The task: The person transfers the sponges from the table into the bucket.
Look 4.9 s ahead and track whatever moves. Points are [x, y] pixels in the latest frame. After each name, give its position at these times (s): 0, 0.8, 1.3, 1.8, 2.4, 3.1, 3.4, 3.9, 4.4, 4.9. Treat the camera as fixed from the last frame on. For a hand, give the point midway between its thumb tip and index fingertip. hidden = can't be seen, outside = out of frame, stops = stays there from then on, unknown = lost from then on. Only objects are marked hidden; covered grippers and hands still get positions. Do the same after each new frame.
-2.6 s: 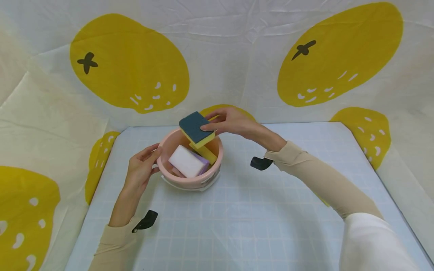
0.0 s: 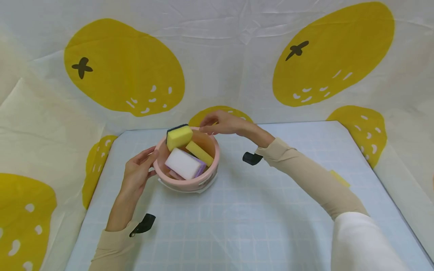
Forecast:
flat pale yellow sponge: [340, 178] [340, 178] [340, 178] [340, 178] [340, 178] [340, 178] [340, 178] [340, 178] [324, 187] [320, 184]
right hand: [199, 130] [227, 132] [248, 137] [269, 142] [297, 152] [325, 165] [334, 170] [346, 179] [344, 184] [340, 176]

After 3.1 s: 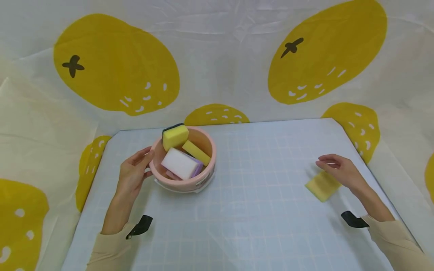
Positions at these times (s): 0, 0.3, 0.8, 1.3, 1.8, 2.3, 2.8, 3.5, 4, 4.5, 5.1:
flat pale yellow sponge: [323, 184] [323, 184] [323, 184] [319, 184] [316, 181] [311, 173] [302, 166] [289, 155] [278, 147] [263, 141] [242, 134]
right hand: [320, 162] [330, 167] [342, 175] [339, 180] [335, 172] [329, 162] [320, 153] [303, 140] [292, 132] [276, 125] [252, 117]

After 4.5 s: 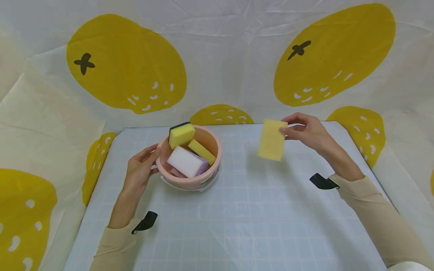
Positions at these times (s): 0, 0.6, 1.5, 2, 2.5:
flat pale yellow sponge: [272, 140] [251, 133] [217, 132] [201, 142] [200, 149]
right hand: [282, 126] [258, 118] [223, 117] [210, 130] [211, 139]

